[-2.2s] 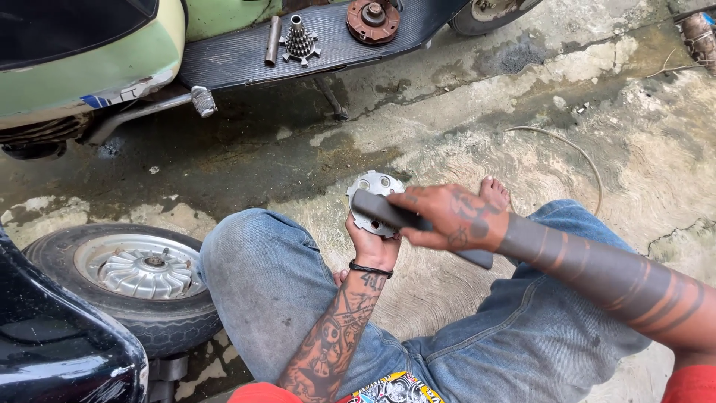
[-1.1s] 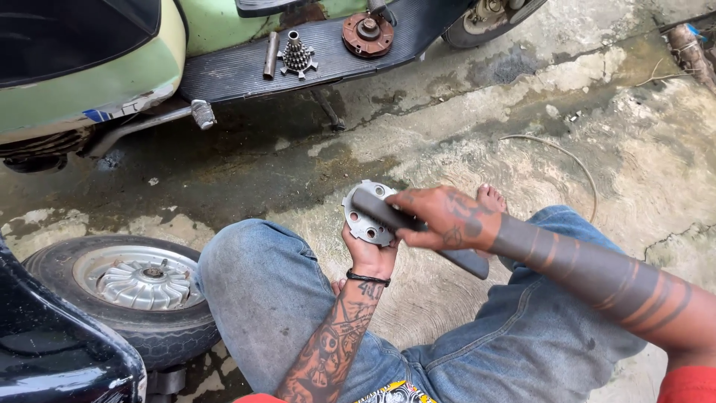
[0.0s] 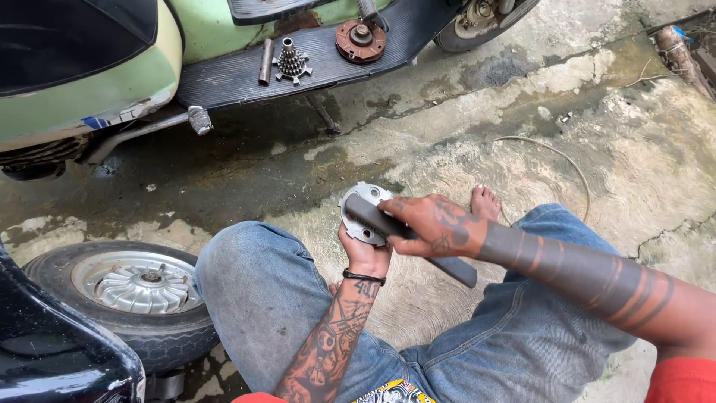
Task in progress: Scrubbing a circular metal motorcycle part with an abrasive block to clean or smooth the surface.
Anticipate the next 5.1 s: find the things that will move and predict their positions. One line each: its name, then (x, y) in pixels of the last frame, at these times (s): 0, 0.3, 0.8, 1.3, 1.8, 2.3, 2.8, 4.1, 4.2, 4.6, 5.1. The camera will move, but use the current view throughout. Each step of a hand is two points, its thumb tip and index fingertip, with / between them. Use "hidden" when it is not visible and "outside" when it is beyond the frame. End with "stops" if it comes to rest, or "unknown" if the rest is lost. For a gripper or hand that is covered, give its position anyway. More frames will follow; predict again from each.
long dark gray abrasive block: (402, 234) (407, 224) (398, 239) (402, 223) (405, 224) (394, 244) (393, 233) (404, 216) (406, 218) (396, 225) (400, 231)
right hand: (391, 240)/(384, 216) (396, 226)/(389, 204) (385, 247)/(382, 224) (390, 226)/(388, 203) (394, 229)/(389, 199) (382, 253)/(371, 223) (379, 239)/(371, 209) (392, 216)/(388, 186) (393, 218)/(388, 189) (381, 227)/(379, 193) (384, 222)/(385, 191)

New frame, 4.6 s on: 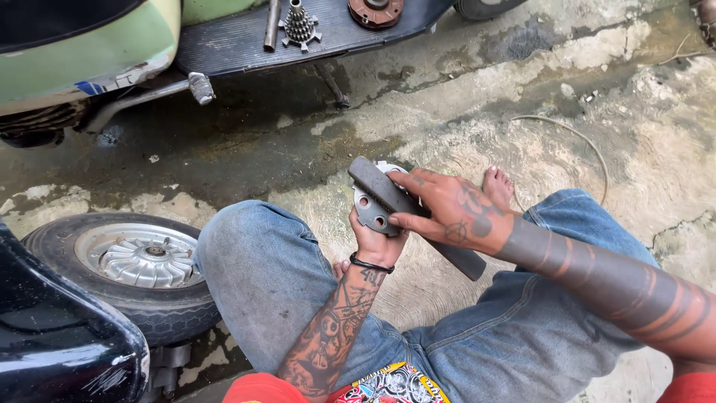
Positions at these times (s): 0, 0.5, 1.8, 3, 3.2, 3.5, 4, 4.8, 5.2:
round silver metal plate with holes: (381, 198) (384, 202) (400, 201) (382, 203) (380, 203) (383, 204) (378, 204) (385, 188) (377, 182)
long dark gray abrasive block: (411, 212) (414, 218) (419, 206) (401, 206) (399, 205) (401, 207) (396, 210) (401, 194) (386, 200)
left hand: (361, 192)/(389, 198) (362, 193)/(391, 198) (390, 190)/(419, 198) (354, 193)/(380, 202) (354, 193)/(380, 202) (356, 194)/(383, 203) (354, 193)/(378, 198) (368, 182)/(386, 188) (353, 173)/(375, 174)

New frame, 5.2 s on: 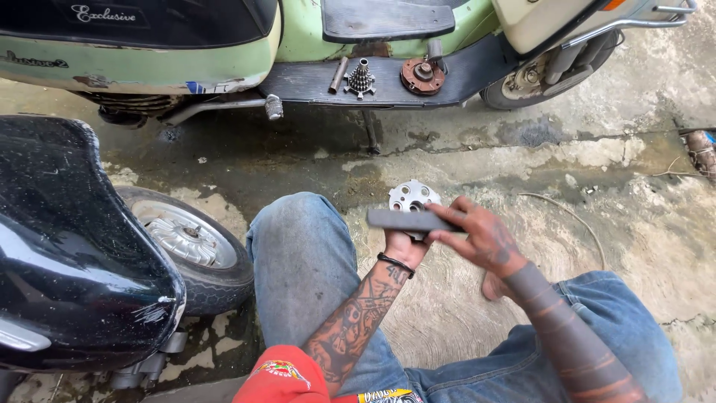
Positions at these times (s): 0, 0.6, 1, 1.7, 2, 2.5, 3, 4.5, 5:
long dark gray abrasive block: (425, 222) (428, 204) (424, 218) (433, 215) (448, 199) (431, 212) (429, 216) (431, 229) (435, 220)
right hand: (435, 234)/(431, 204) (436, 218)/(428, 189) (428, 233)/(420, 207) (443, 228)/(426, 202) (455, 217)/(445, 189) (442, 224)/(426, 200) (436, 226)/(419, 203) (438, 243)/(423, 217) (444, 229)/(425, 208)

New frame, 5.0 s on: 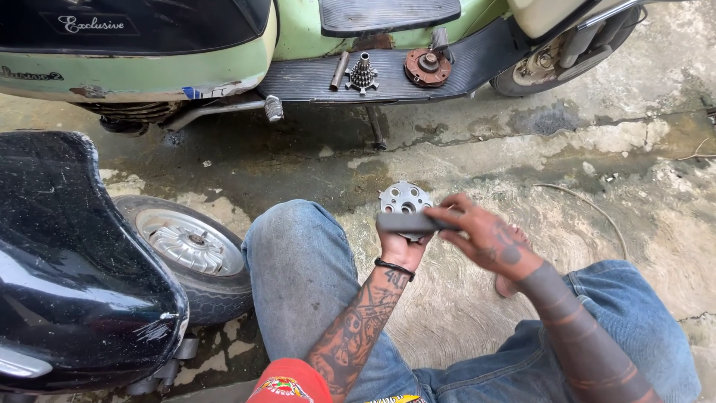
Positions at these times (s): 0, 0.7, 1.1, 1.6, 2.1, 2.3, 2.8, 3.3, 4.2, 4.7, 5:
long dark gray abrasive block: (431, 223) (427, 229) (424, 230) (438, 208) (456, 203) (433, 221) (452, 207) (445, 209) (425, 227) (440, 211) (428, 220)
left hand: (381, 204)/(406, 206) (382, 203)/(402, 207) (382, 203)/(402, 206) (382, 199)/(401, 204) (384, 199)/(404, 203) (384, 206)/(403, 209) (384, 202)/(405, 207) (379, 206)/(399, 206) (376, 202)/(396, 212) stops
right hand: (441, 232)/(420, 210) (433, 242)/(416, 218) (432, 240)/(414, 217) (452, 222)/(434, 198) (463, 216)/(448, 191) (440, 232)/(421, 210) (460, 222)/(446, 198) (460, 219)/(444, 203) (441, 236)/(423, 213) (455, 219)/(438, 198) (444, 227)/(426, 205)

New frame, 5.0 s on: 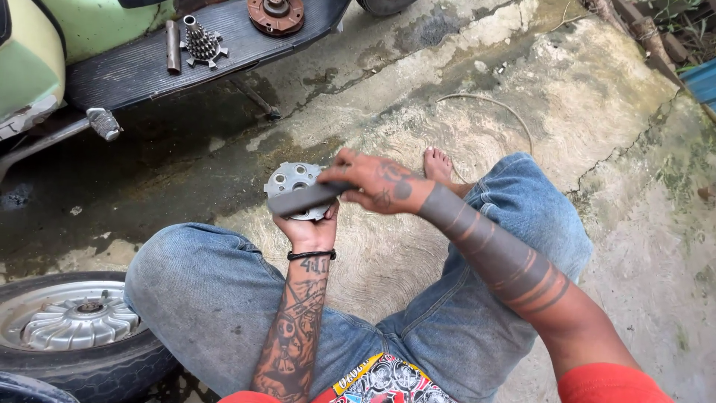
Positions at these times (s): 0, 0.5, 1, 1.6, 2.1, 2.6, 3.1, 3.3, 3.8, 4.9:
round silver metal plate with holes: (299, 191) (299, 193) (299, 191) (300, 193) (298, 192) (297, 187) (304, 170) (303, 169) (307, 173) (305, 177)
long dark gray abrasive block: (324, 193) (340, 165) (328, 187) (339, 171) (333, 181) (328, 193) (346, 157) (336, 181) (349, 159) (348, 162)
left hand: (270, 195)/(297, 192) (270, 191)/(296, 186) (267, 194)/(297, 191) (269, 191)/(297, 188) (267, 192)/(296, 188) (275, 196)/(298, 194) (277, 182)/(300, 163) (277, 188)/(301, 169) stops
right hand: (342, 194)/(316, 178) (354, 174)/(333, 154) (345, 191)/(321, 176) (355, 179)/(334, 162) (351, 185)/(329, 172) (346, 196)/(323, 183) (370, 168)/(344, 147) (357, 191)/(322, 169) (369, 167)/(344, 148) (368, 166)/(338, 148)

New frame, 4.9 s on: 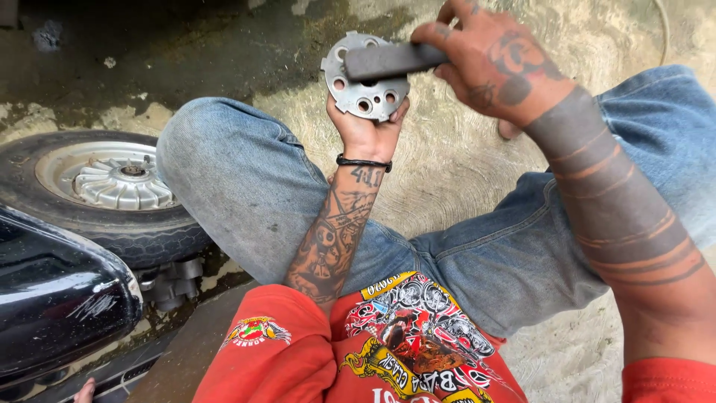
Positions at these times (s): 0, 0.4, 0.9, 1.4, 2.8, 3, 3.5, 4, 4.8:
round silver metal plate with holes: (365, 76) (365, 74) (368, 70) (368, 75) (368, 86) (370, 83) (370, 82) (371, 87) (373, 89)
long dark gray abrasive block: (425, 56) (417, 68) (413, 75) (429, 54) (401, 85) (402, 83) (402, 90) (413, 70) (412, 80)
left hand: (335, 83)/(366, 67) (335, 81)/(366, 61) (335, 76)/(367, 66) (340, 81)/(367, 61) (339, 74)/(364, 80) (341, 75)/(365, 80) (346, 81)/(367, 89) stops
right hand: (449, 65)/(417, 34) (443, 78)/(409, 47) (436, 90)/(401, 55) (455, 63)/(425, 31) (412, 101)/(392, 75) (415, 100)/(392, 72) (408, 107)/(385, 80) (425, 87)/(405, 56) (425, 92)/(402, 66)

